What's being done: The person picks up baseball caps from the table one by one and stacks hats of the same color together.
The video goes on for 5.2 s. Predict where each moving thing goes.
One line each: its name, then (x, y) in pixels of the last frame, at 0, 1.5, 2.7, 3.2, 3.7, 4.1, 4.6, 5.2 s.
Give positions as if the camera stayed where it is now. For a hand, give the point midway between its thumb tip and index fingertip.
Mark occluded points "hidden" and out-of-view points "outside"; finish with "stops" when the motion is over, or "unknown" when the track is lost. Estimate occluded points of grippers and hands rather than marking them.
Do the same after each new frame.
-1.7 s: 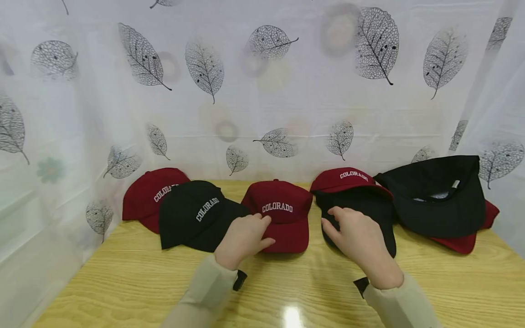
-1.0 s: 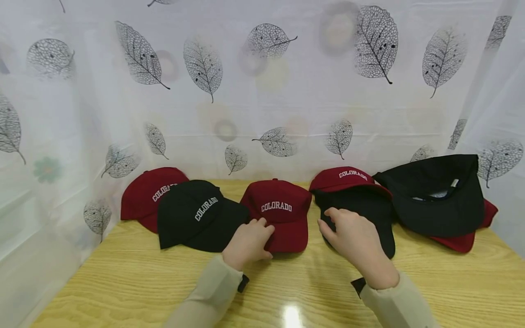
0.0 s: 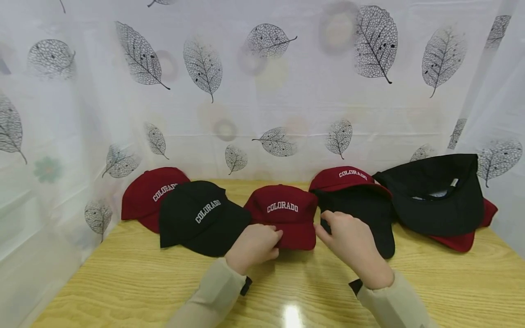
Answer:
red Colorado cap: (283, 215) (285, 220) (274, 239) (265, 261) (265, 263) (264, 264) (266, 265) (271, 259)
black Colorado cap: (202, 217) (201, 220) (193, 210) stops
left hand: (277, 243) (238, 245) (229, 220) (231, 220) (240, 220) (241, 219) (241, 218) (246, 202)
right hand: (318, 225) (305, 248) (295, 275) (281, 309) (277, 318) (283, 303) (293, 223) (300, 216)

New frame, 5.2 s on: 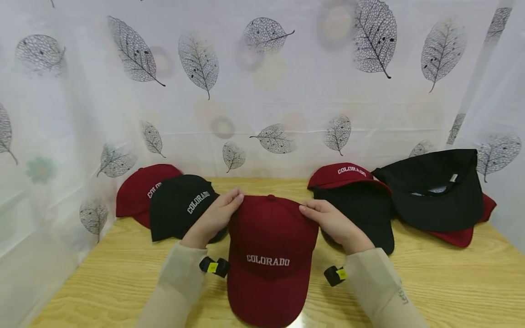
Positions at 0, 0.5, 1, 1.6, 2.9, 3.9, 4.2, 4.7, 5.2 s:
red Colorado cap: (270, 258) (277, 260) (275, 259) (274, 262) (273, 265) (253, 259) (251, 254) (253, 253) (257, 258)
left hand: (244, 201) (245, 210) (243, 213) (242, 211) (236, 253) (223, 258) (223, 254) stops
right hand: (299, 215) (309, 208) (307, 205) (303, 213) (309, 258) (282, 267) (279, 265) (281, 264) (321, 240)

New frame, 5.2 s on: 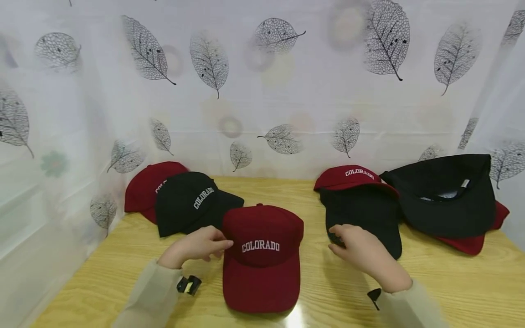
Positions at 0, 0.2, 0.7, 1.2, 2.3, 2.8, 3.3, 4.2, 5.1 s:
plain black cap: (362, 217) (361, 216) (361, 215) (360, 211) (367, 263) (368, 265) (367, 265) (363, 265) (362, 269)
left hand: (229, 250) (229, 249) (231, 249) (233, 249) (236, 247) (253, 236) (299, 231) (334, 216) (337, 220)
right hand: (328, 242) (344, 246) (362, 248) (376, 237) (366, 301) (382, 235) (385, 230) (398, 222) (399, 221)

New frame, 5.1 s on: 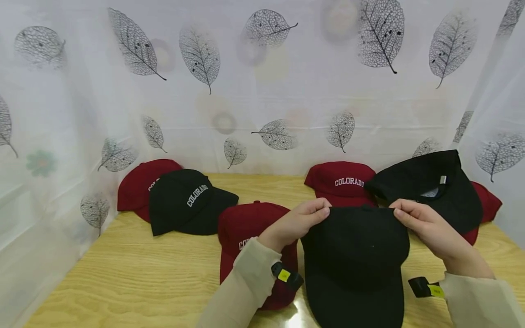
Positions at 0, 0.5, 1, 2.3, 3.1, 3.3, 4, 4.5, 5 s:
plain black cap: (355, 265) (357, 265) (358, 269) (365, 267) stops
left hand: (330, 216) (327, 215) (334, 223) (333, 242) (333, 247) (334, 248) (334, 253) stops
right hand: (392, 217) (384, 216) (380, 219) (392, 239) (404, 241) (409, 242) (414, 236) (415, 232) (431, 220)

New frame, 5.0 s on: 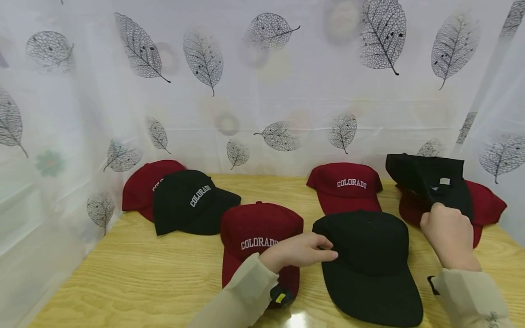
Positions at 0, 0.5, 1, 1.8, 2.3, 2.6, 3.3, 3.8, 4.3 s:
black Colorado cap: (431, 186) (398, 164) (353, 174) (364, 190) (377, 199) (378, 199) (377, 197) (373, 221) (371, 243)
left hand: (335, 253) (330, 231) (316, 207) (319, 205) (325, 216) (329, 219) (330, 219) (338, 241) (341, 264)
right hand: (433, 222) (422, 207) (391, 214) (404, 195) (427, 206) (426, 214) (429, 222) (417, 237) (408, 253)

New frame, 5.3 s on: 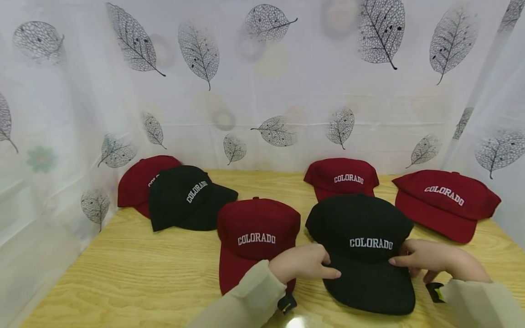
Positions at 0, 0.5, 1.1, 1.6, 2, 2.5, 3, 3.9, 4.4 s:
black Colorado cap: (363, 251) (363, 254) (364, 256) (365, 256) (365, 256) (365, 257) (366, 263) (367, 268) (368, 269)
left hand: (335, 275) (329, 281) (335, 274) (332, 226) (333, 206) (329, 208) (332, 208) (347, 206) (356, 214)
right hand: (395, 261) (395, 263) (399, 265) (403, 208) (385, 208) (385, 209) (389, 212) (388, 212) (384, 208)

